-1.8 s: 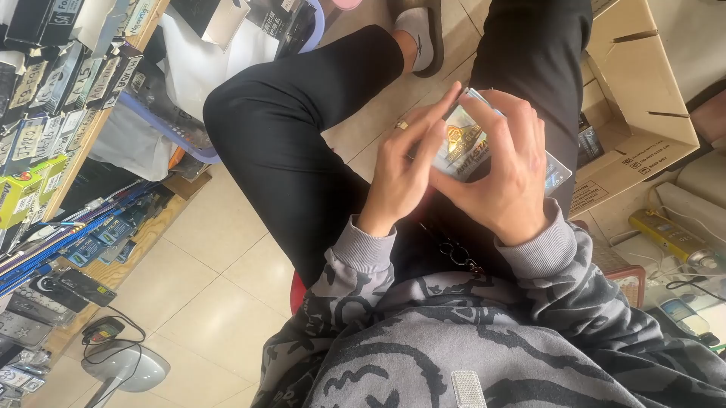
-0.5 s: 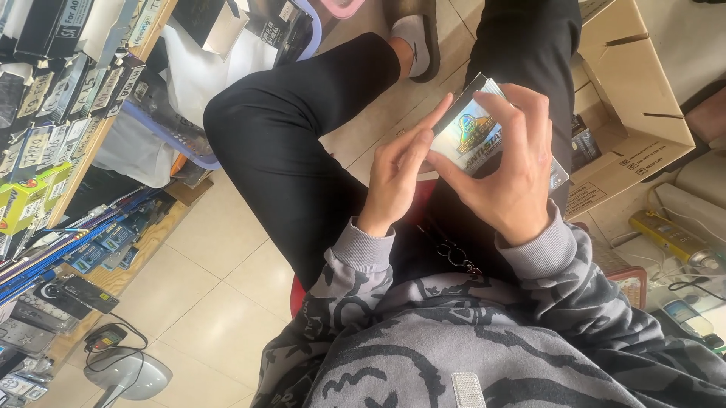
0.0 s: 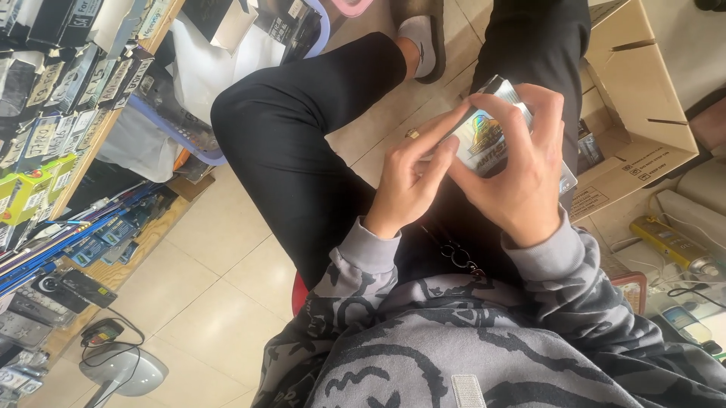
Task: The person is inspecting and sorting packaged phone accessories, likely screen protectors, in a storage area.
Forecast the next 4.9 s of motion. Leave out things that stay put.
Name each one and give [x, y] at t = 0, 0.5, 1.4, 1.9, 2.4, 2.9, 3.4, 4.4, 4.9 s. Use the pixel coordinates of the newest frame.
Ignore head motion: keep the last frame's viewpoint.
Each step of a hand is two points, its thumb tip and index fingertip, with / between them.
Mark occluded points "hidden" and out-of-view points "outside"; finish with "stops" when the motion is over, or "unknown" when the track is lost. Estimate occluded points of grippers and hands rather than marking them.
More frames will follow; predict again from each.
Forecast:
stack of silver anti-static screen protector packs: [499, 142] [492, 176] [482, 120] [703, 110] [597, 155] [580, 158] [568, 146] hidden hidden
left hand: [453, 143]/[465, 108] [453, 145]/[475, 120] [406, 126]/[392, 101] [528, 179]/[533, 130] [516, 170]/[518, 129] [521, 171]/[525, 133] [513, 180]/[519, 136] outside/[7, 236] outside
right hand: [450, 136]/[476, 102] [498, 118]/[495, 105] [603, 148]/[552, 116] outside [625, 143]/[637, 133] [616, 167]/[613, 137] [567, 153]/[573, 144] [556, 111]/[553, 88] [542, 152]/[538, 128]

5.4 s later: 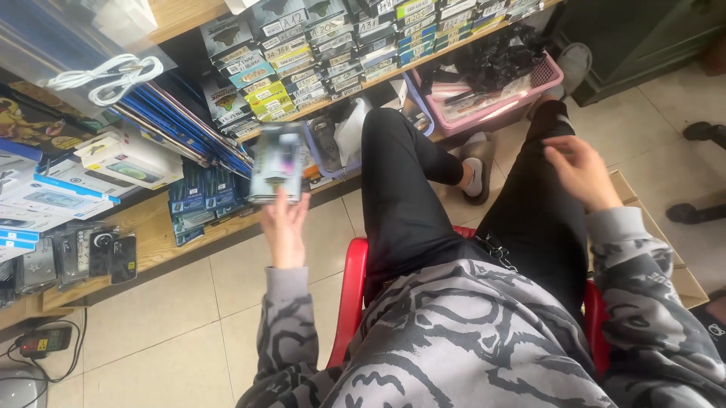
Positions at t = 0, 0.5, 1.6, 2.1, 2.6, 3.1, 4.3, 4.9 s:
stack of silver and black screen protector packages: [278, 164] [529, 139] [496, 160] [505, 159] [510, 158] [516, 162] [513, 157] [534, 139]
left hand: [281, 190]/[283, 189] [497, 135]/[502, 131] [459, 137]/[471, 137] [477, 146]/[483, 151] [481, 145]/[492, 154] [471, 140]/[492, 149] [457, 140]/[494, 160] [479, 145]/[465, 133]
right hand: [549, 152]/[544, 145] [581, 133]/[558, 134] [485, 189]/[549, 115] [489, 173]/[562, 115] [497, 169]/[579, 108] [514, 180]/[591, 117] [530, 147]/[567, 127] [577, 144]/[586, 145]

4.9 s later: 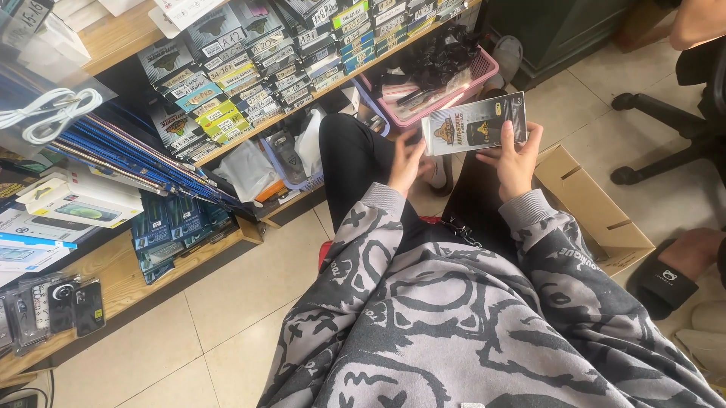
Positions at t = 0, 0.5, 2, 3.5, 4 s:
stack of silver and black screen protector packages: [474, 125] [474, 125] [493, 117] hidden hidden
stack of white protective sleeves: hidden [422, 132] [425, 127] [444, 184] [439, 189]
left hand: [426, 138]/[414, 129] [429, 134]/[424, 135] [419, 130]/[404, 124] [455, 180]/[453, 157] [444, 176]/[434, 157]
right hand: [511, 123]/[519, 123] [508, 123]/[514, 124] [531, 114]/[532, 118] [528, 242]/[534, 243] [565, 168]/[562, 182]

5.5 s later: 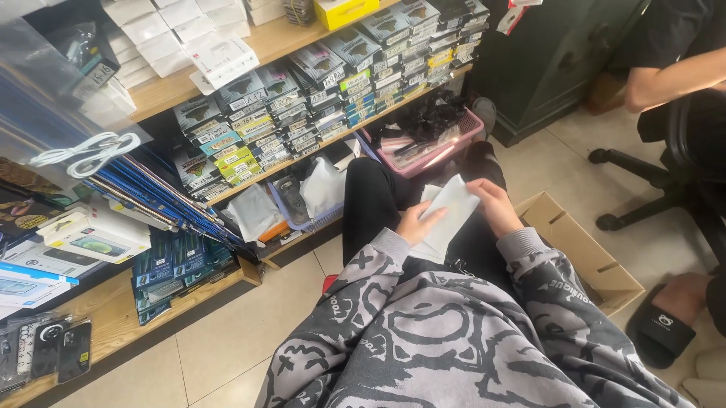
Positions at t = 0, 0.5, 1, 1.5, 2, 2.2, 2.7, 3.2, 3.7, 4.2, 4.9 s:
single white protective sleeve: [447, 212] [451, 210] [440, 209] [434, 196] [427, 193] [435, 196] [429, 193] [428, 194] [427, 194] [418, 191] [427, 193]
black glass screen protector with gold logo: hidden [475, 170] [502, 170] [463, 190] [460, 184] [466, 192] [463, 183] [461, 185] [460, 184] [448, 178] [459, 185]
left hand: [450, 210]/[446, 210] [448, 208]/[441, 221] [438, 198]/[436, 213] [438, 203]/[435, 214] [434, 198]/[432, 209] [440, 206]/[438, 216] [436, 199]/[435, 213] [435, 200]/[433, 212] [435, 198]/[432, 208] [426, 194]/[427, 204] [433, 198]/[432, 211]
right hand: [468, 183]/[464, 190] [480, 178]/[476, 182] [526, 169]/[520, 171] [483, 181]/[483, 161] [460, 187]/[450, 176] [481, 176]/[489, 153] [446, 195]/[433, 192] [464, 181]/[461, 163] [463, 183]/[459, 166] [439, 213]/[429, 196] [471, 179]/[474, 158]

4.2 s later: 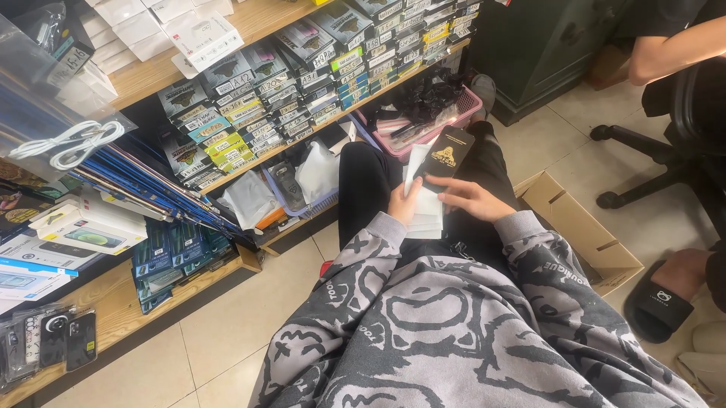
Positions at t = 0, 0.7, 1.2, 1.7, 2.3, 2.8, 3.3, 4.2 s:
black glass screen protector with gold logo: [445, 158] [456, 165] [456, 162] [456, 166] [455, 167] [440, 158] [450, 161] [457, 167]
right hand: [436, 195]/[425, 178] [468, 158]/[472, 137] [448, 171]/[440, 158] [445, 175]/[446, 144] [456, 164]/[467, 136] [430, 194]/[420, 182] [467, 159]/[465, 141] [459, 163]/[457, 143]

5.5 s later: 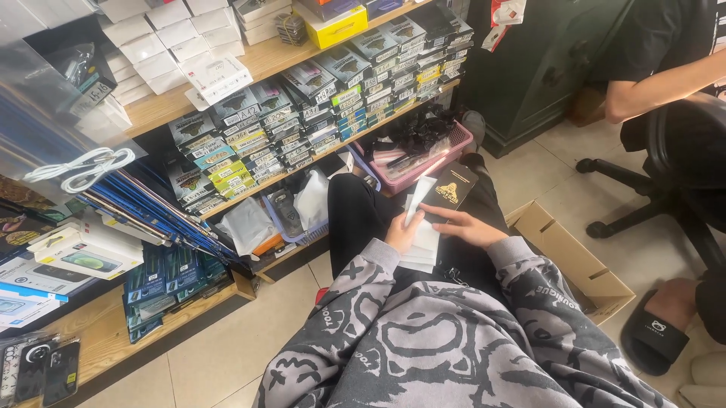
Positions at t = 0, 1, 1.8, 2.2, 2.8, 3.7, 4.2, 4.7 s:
stack of white protective sleeves: [421, 243] [421, 238] [420, 238] [418, 238] [418, 237] [418, 230] [423, 232] [424, 227]
single white protective sleeve: [419, 202] [431, 234] [432, 236] [431, 238] [431, 238] [499, 185] [554, 280] hidden
black glass screen protector with gold logo: [449, 193] [446, 201] [467, 176] [460, 181] [448, 195] hidden hidden hidden
left hand: [426, 210]/[425, 224] [423, 202]/[422, 208] [434, 212]/[432, 215] [432, 212]/[429, 212] [434, 213]/[425, 213] [412, 209]/[428, 211] [418, 211]/[434, 214] [418, 208]/[434, 212]
right hand: [431, 223]/[421, 204] [445, 199]/[442, 203] [471, 183]/[468, 178] [466, 185]/[464, 183] [453, 202]/[464, 170] [527, 182]/[536, 174] [567, 287]/[576, 280] [535, 303]/[538, 298]

